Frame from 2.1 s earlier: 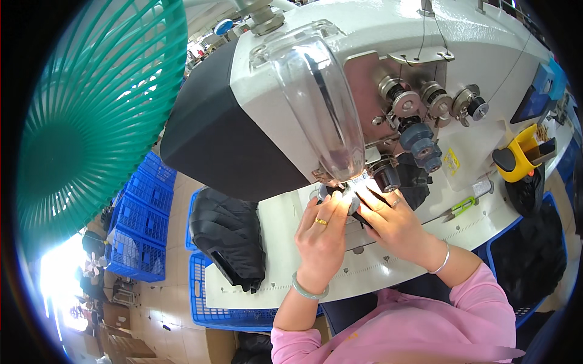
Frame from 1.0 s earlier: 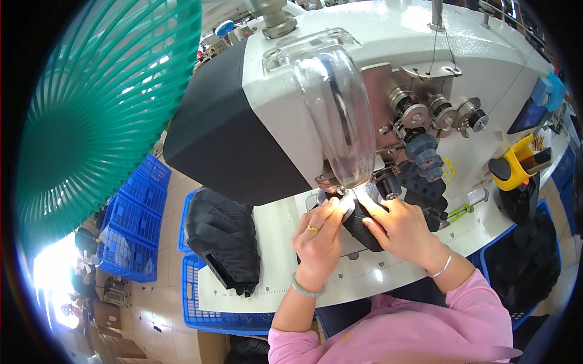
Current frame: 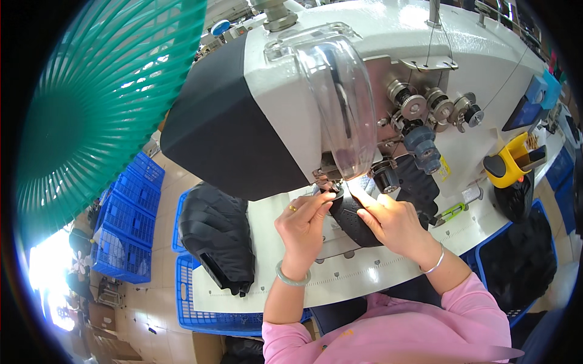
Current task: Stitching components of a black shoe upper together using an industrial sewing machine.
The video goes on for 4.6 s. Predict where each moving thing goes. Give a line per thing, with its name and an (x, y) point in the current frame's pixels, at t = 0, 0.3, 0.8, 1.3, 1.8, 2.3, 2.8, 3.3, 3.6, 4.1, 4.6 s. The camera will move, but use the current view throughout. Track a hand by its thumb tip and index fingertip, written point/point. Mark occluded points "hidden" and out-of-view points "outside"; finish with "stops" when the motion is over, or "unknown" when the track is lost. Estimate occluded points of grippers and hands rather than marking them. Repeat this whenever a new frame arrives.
black shoe upper with toe cap: (392, 200) (390, 200) (389, 198) (388, 200) (386, 199) (384, 201) (372, 202) (366, 200) (368, 194) (362, 191) (338, 192)
left hand: (329, 207)/(329, 195) (332, 212)/(336, 202) (327, 208)/(332, 197) (328, 203)/(328, 194) (325, 205)/(331, 196) (327, 204)/(331, 196) (334, 206)/(336, 199) (332, 215)/(325, 195) (333, 220)/(333, 202) (340, 220)/(338, 202) (345, 222)/(340, 202)
right hand: (359, 215)/(355, 194) (356, 216)/(355, 196) (352, 210)/(354, 195) (353, 211)/(358, 194) (355, 211)/(358, 191) (355, 201)/(366, 200) (358, 185)/(349, 175) (362, 211)/(363, 190) (366, 210)/(359, 197) (364, 202)/(352, 188) (363, 198)/(351, 186)

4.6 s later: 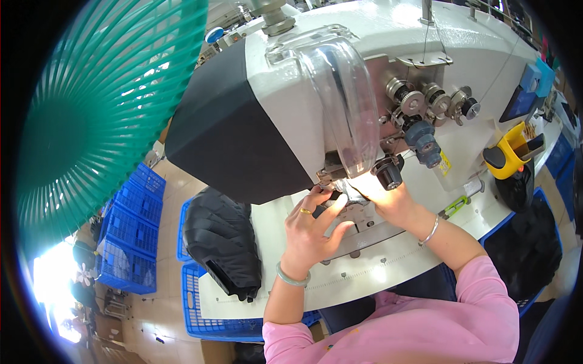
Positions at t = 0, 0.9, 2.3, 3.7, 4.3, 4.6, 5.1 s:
black shoe upper with toe cap: (341, 193) (327, 190) (366, 273) (358, 278) (223, 243) (223, 249) (223, 249)
curved black toe cap strip: hidden (306, 230) (306, 230) (306, 230) (306, 230) (306, 230) (321, 212)
left hand: (349, 222)/(344, 202) (301, 168)/(300, 157) (343, 240)/(350, 249) (333, 271)/(323, 247) (184, 248)/(175, 243) (192, 250)/(180, 243) (327, 220)/(322, 202)
right hand: (366, 197)/(354, 186) (368, 180)/(366, 174) (359, 222)/(361, 242) (361, 230)/(354, 231) (511, 189)/(515, 184) (527, 178)/(533, 169) (540, 179)/(541, 171)

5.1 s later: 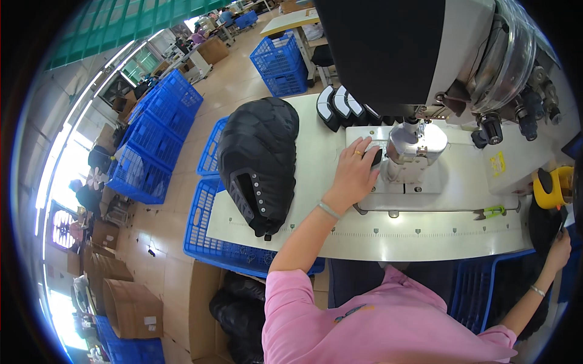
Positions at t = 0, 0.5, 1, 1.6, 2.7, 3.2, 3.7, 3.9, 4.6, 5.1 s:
black shoe upper: (545, 227) (443, 244) (422, 252) (436, 173) (444, 176) (444, 171) (445, 173) (445, 173) (444, 162) (444, 179)
curved black toe cap strip: (372, 160) (367, 161) (357, 165) (371, 202) (379, 191) (382, 190) (376, 200) (375, 201) (384, 200) (373, 200)
left hand: (375, 171)/(378, 151) (372, 167)/(369, 146) (362, 159)/(353, 136) (392, 179)/(400, 153) (405, 167)/(410, 152) (405, 166)/(413, 151) (398, 164)/(407, 151) (396, 171)/(407, 156) (395, 165)/(408, 149) (395, 160)/(403, 148)
right hand: (562, 234)/(565, 228) (490, 231)/(483, 220) (434, 238)/(421, 220) (434, 181)/(428, 163) (440, 181)/(426, 163) (447, 179)/(427, 160) (439, 179)/(429, 163) (438, 176)/(428, 161) (443, 174)/(430, 152) (421, 182)/(423, 158)

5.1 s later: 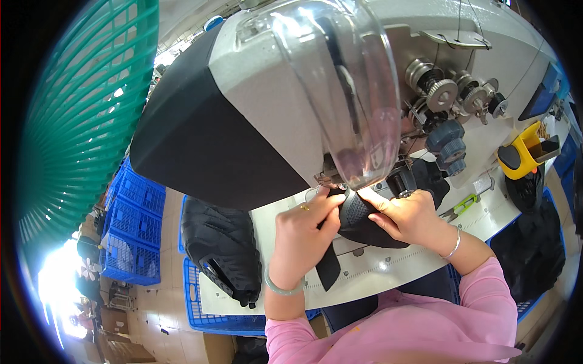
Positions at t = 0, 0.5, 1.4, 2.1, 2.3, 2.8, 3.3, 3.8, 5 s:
black shoe upper: (392, 209) (393, 209) (389, 208) (385, 197) (386, 198) (385, 202) (385, 200) (383, 187) (407, 173)
curved black toe cap strip: (327, 253) (335, 252) (348, 242) (368, 230) (367, 230) (370, 230) (373, 224) (370, 212) (365, 210)
left hand: (333, 212)/(337, 198) (338, 213)/(339, 202) (312, 231)/(338, 207) (332, 228)/(346, 203) (332, 220)/(343, 197) (335, 224)/(346, 203) (335, 220)/(346, 200) (336, 211)/(343, 196) (336, 216)/(343, 198)
right hand: (371, 218)/(364, 195) (371, 219)/(367, 195) (377, 212)/(398, 188) (382, 218)/(363, 199) (384, 208)/(365, 205) (379, 222)/(368, 212) (376, 214)/(367, 206) (378, 204)/(364, 202) (376, 213)/(362, 199)

